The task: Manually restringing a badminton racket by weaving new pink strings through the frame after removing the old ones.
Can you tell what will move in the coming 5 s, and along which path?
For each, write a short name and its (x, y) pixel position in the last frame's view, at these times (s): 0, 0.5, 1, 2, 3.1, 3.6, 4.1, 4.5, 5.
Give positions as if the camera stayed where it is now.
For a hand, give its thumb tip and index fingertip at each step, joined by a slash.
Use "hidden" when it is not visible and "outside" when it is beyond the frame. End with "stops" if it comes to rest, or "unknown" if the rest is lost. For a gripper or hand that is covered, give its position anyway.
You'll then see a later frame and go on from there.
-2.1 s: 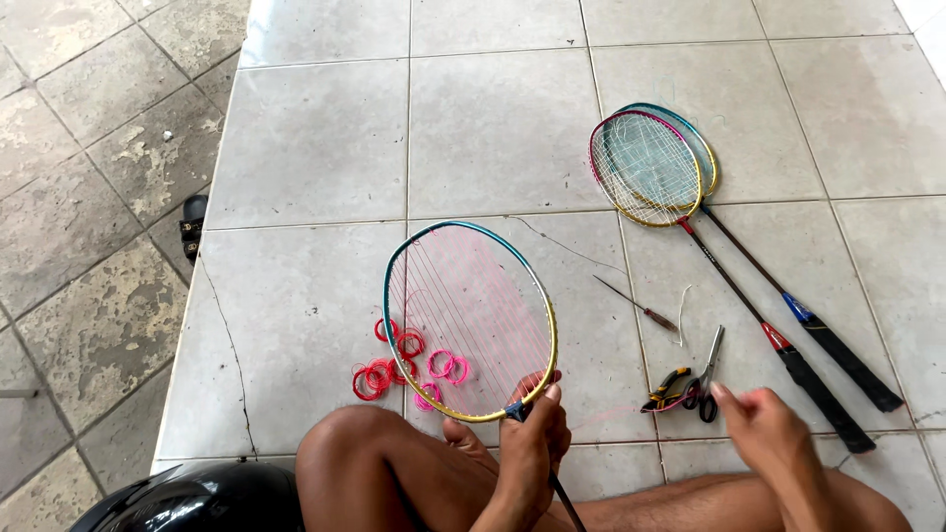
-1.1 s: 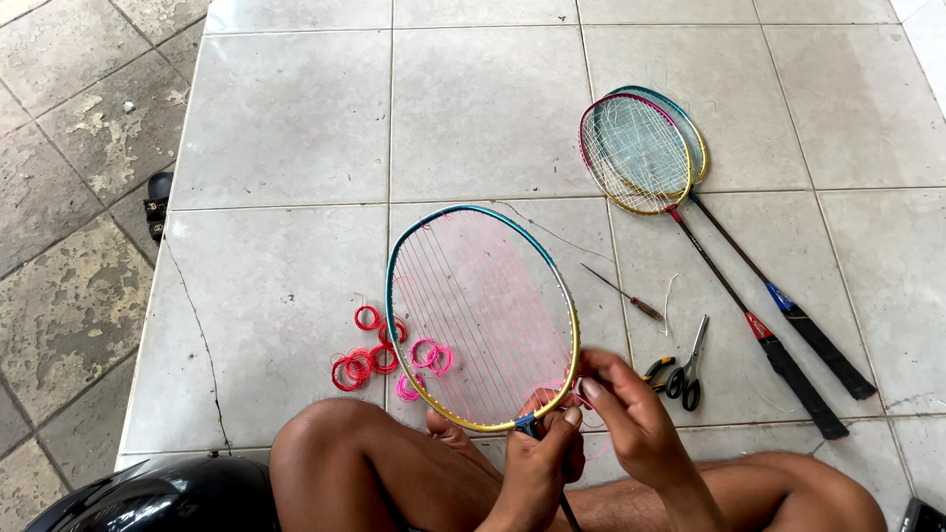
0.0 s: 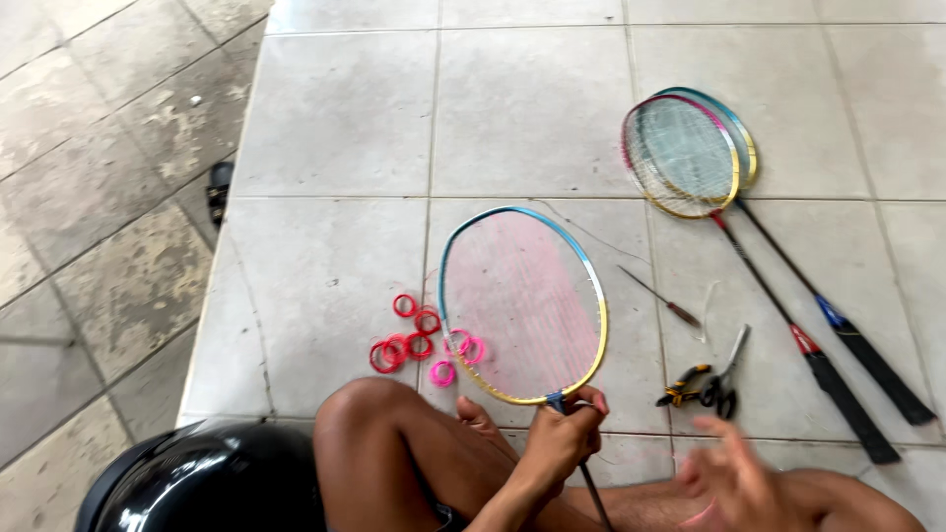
teal and gold racket with pink strings: (523, 306) (554, 253) (543, 253) stops
coil of pink string: (460, 344) (460, 344) (521, 342) (682, 336) (653, 357) (658, 344) (657, 366) (659, 359) (654, 349)
left hand: (599, 413)/(598, 409) (511, 361)/(500, 367) (451, 350)/(456, 342) (651, 337)/(655, 328) (638, 345)/(636, 354) (645, 344)/(646, 350) (642, 351)/(646, 363) (647, 355)/(640, 369) (644, 344)/(639, 357)
right hand: (705, 445)/(687, 435) (619, 426)/(613, 434) (605, 411)/(605, 378) (693, 354)/(695, 333) (678, 356)/(664, 362) (663, 358)/(657, 361) (658, 364)/(647, 376) (657, 371)/(655, 373) (652, 366)/(662, 357)

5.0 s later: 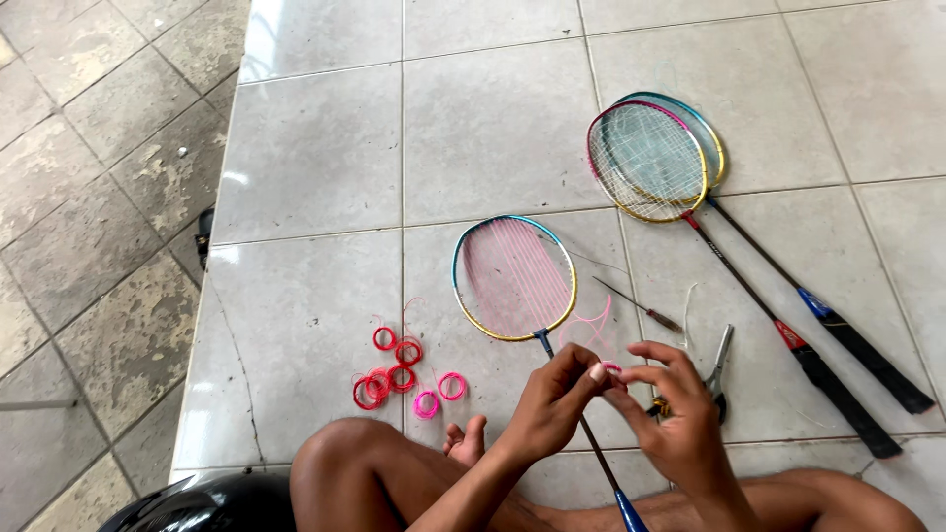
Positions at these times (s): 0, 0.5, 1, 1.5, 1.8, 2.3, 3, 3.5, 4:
coil of pink string: (609, 372) (614, 375) (629, 391) (621, 379) (634, 409) (614, 401) (614, 365) (616, 408) (612, 388)
left hand: (603, 367)/(601, 379) (609, 368)/(611, 385) (623, 392)/(616, 405) (621, 383)/(614, 393) (622, 389)/(619, 405) (619, 382)/(609, 394) (600, 360)/(606, 376) (606, 385)/(602, 398) (617, 384)/(603, 395)
right hand: (617, 387)/(626, 377) (630, 387)/(639, 380) (652, 368)/(644, 382) (634, 392)/(632, 396) (658, 373)/(653, 389) (652, 386)/(639, 400) (633, 389)/(647, 372) (683, 365)/(679, 386) (622, 396)/(627, 402)

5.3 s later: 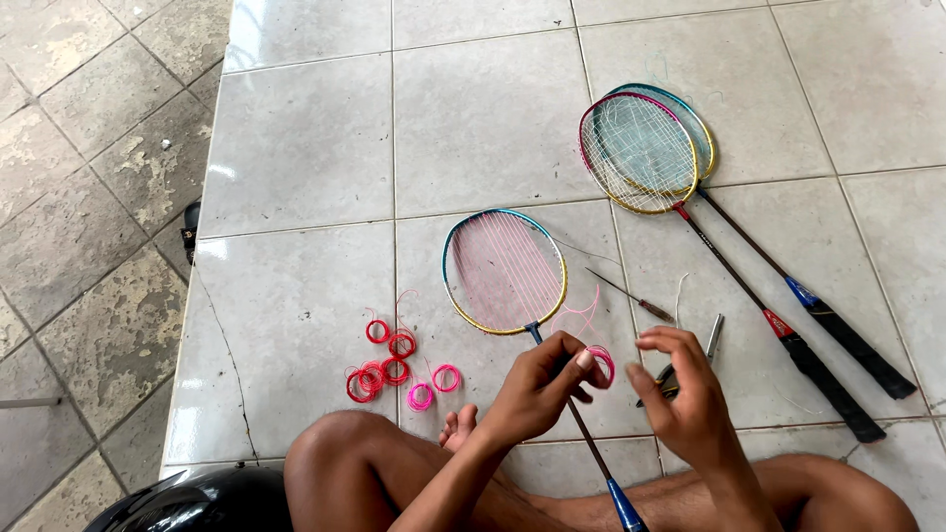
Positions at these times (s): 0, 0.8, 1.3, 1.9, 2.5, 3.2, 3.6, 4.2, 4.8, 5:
coil of pink string: (599, 366) (592, 352) (607, 357) (573, 346) (564, 377) (566, 356) (603, 364) (554, 346) (565, 332) (597, 353)
left hand: (592, 357)/(593, 371) (586, 351)/(590, 364) (608, 371)/(599, 364) (555, 336)/(564, 340) (561, 352)/(567, 356) (565, 339)/(568, 352) (597, 362)/(595, 368) (535, 332)/(544, 337) (557, 330)/(563, 338) (596, 355)/(600, 355)
right hand: (632, 370)/(635, 364) (642, 366)/(648, 350) (615, 367)/(609, 357) (688, 386)/(687, 403) (695, 342)/(689, 347) (700, 358)/(695, 369) (604, 375)/(598, 382) (654, 366)/(653, 381) (659, 357)/(669, 333) (605, 376)/(609, 368)

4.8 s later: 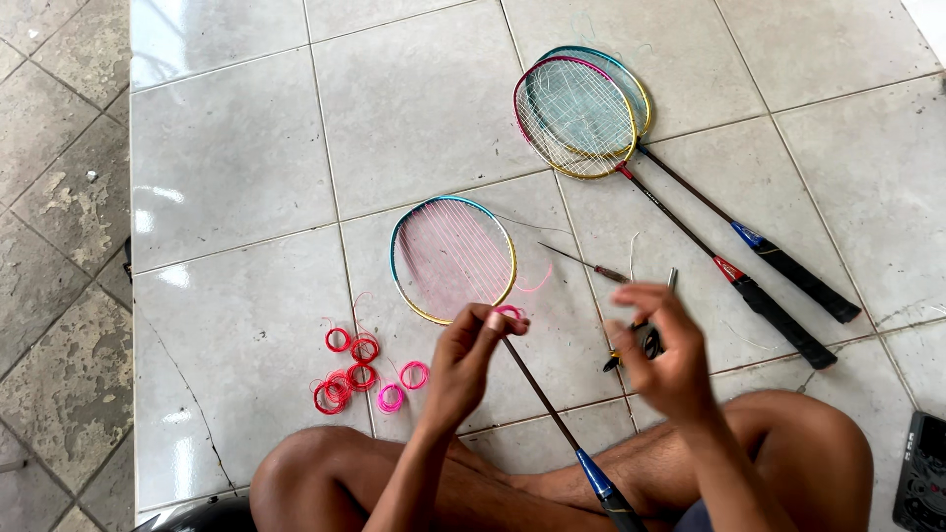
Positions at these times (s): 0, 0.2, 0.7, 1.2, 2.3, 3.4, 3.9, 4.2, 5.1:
coil of pink string: (508, 316) (542, 333) (443, 289) (558, 327) (526, 313) (570, 361) (365, 277) (510, 312) (553, 339)
left hand: (500, 316)/(509, 323) (539, 336)/(547, 334) (455, 303)/(455, 303) (561, 344)/(564, 343) (527, 332)/(530, 324) (559, 364)/(564, 370) (371, 287)/(385, 294) (504, 329)/(515, 322) (548, 350)/(555, 349)
right hand: (603, 327)/(610, 301) (552, 355)/(555, 347) (699, 305)/(700, 323) (574, 361)/(561, 319) (596, 342)/(580, 343) (597, 358)/(583, 291) (710, 277)/(700, 277) (658, 300)/(666, 260) (567, 362)/(556, 329)

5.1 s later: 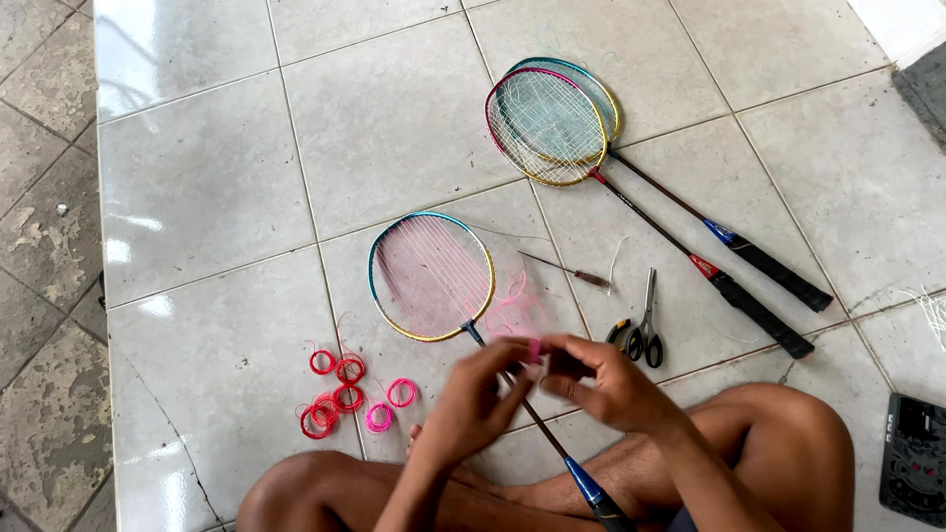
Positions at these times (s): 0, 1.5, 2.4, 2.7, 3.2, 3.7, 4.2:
coil of pink string: (534, 352) (523, 338) (577, 298) (616, 279) (555, 323) (566, 346) (552, 353)
black-handled scissors: (647, 324) (647, 324) (647, 324) (647, 324) (647, 324) (650, 323) (600, 295)
left hand: (529, 364)/(536, 362) (512, 351)/(525, 343) (357, 369)/(377, 345) (546, 375)/(562, 328) (593, 346)/(594, 325) (554, 334)/(554, 338) (527, 324)/(533, 328)
right hand: (549, 373)/(537, 341) (557, 316)/(567, 312) (649, 276)/(653, 282) (669, 277)/(666, 281) (600, 335)/(607, 316) (637, 347)/(653, 356) (609, 338)/(603, 324)

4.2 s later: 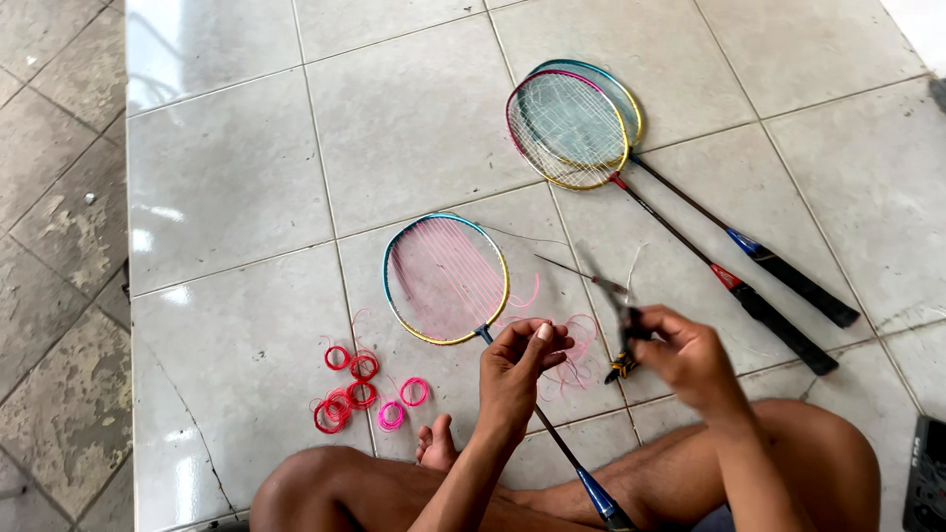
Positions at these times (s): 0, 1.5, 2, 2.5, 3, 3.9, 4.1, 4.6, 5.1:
teal and gold racket with pink strings: (445, 279) (445, 279) (445, 279) (445, 279) (482, 130) (449, 241) (478, 268) (491, 278) (489, 281)
coil of pink string: (569, 358) (563, 353) (572, 374) (595, 364) (604, 387) (589, 433) (585, 444) (587, 437) (578, 434)
black-handled scissors: (619, 301) (666, 331) stops
left hand: (545, 328)/(551, 332) (552, 333)/(556, 340) (570, 353)/(569, 357) (587, 483)/(560, 455) (555, 497)/(539, 422) (445, 405)/(475, 411) (467, 417)/(494, 420) (477, 421)/(507, 422) (479, 436)/(511, 431)
right hand: (627, 345)/(621, 330) (606, 338)/(601, 325) (577, 344)/(568, 350) (631, 324)/(631, 326) (540, 401)/(532, 404) (657, 408)/(657, 373) (611, 423)/(605, 418) (603, 435)/(591, 434) (589, 436)/(584, 428)

